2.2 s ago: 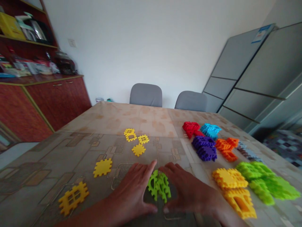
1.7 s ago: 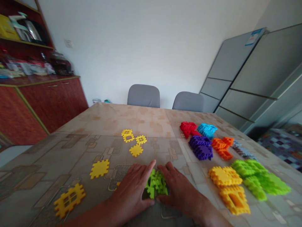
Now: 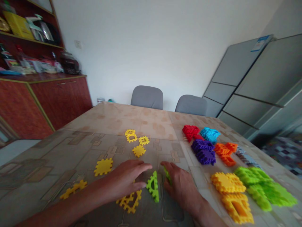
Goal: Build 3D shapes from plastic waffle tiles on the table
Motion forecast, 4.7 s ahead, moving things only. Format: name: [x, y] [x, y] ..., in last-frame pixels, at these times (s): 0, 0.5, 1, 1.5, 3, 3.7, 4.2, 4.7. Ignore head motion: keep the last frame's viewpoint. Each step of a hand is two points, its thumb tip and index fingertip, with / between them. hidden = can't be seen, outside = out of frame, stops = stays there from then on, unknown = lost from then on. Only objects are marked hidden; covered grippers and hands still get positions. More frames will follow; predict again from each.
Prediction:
green triangular waffle tile: [168, 175] [156, 172] [153, 170] [155, 169] [159, 179] [156, 183] stops
left hand: [142, 183]/[153, 168] [152, 181]/[155, 161] [153, 173]/[155, 155] [153, 169]/[157, 156] [142, 192]/[155, 166] [142, 193]/[157, 168] [143, 190]/[153, 173] [142, 187]/[146, 184]
right hand: [170, 182]/[160, 165] [164, 180]/[154, 172] [163, 177]/[151, 166] [157, 175]/[156, 175] [159, 176]/[162, 186] [164, 188]/[166, 197] [166, 189]/[166, 197] unknown

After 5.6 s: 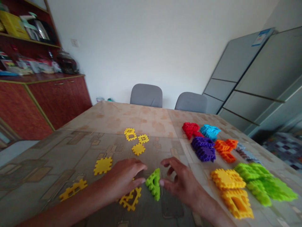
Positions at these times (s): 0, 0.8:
right hand: [159, 186]/[158, 168] [152, 197]/[148, 176]

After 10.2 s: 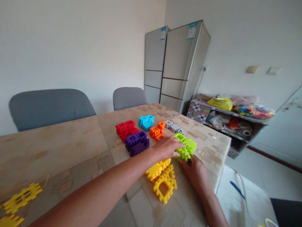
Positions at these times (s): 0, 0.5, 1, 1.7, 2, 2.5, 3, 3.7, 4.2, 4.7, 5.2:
left hand: [178, 155]/[184, 148] [176, 154]/[182, 142] [174, 150]/[184, 143] [173, 147]/[173, 140] [175, 147]/[175, 139] [174, 149]/[180, 139] [179, 154]/[186, 149] [172, 151]/[180, 146] [175, 151]/[183, 145] [171, 149]/[180, 143] [167, 152]/[176, 146]
right hand: [181, 159]/[184, 160] [181, 157]/[186, 153] [184, 155]/[186, 154] [185, 155]/[188, 157] [184, 155]/[188, 157] [182, 157]/[187, 157] [184, 159]/[185, 159] [183, 157]/[189, 150] [184, 154]/[187, 152] [182, 157]/[187, 155] [181, 160]/[184, 161]

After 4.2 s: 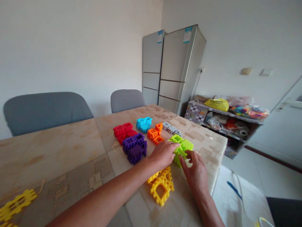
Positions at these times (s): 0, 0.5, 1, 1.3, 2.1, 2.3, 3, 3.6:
left hand: [173, 153]/[180, 146] [168, 150]/[177, 145] [164, 154]/[173, 147] [170, 155]/[176, 144] [169, 155]/[176, 143] [169, 154]/[177, 143] [159, 153]/[168, 143] [155, 156]/[164, 146]
right hand: [181, 156]/[184, 154] [179, 159]/[184, 156] [178, 161]/[182, 162] [178, 161]/[182, 162] [181, 158]/[183, 158] [183, 157]/[185, 158] [179, 162]/[182, 163] [181, 153]/[186, 148]

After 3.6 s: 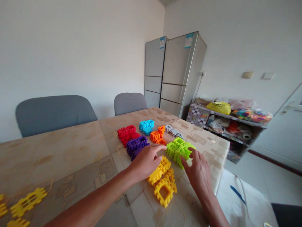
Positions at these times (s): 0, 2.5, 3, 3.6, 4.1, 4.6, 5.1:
right hand: [184, 156]/[188, 151] [185, 164]/[186, 164] [185, 168]/[187, 167] outside outside outside outside

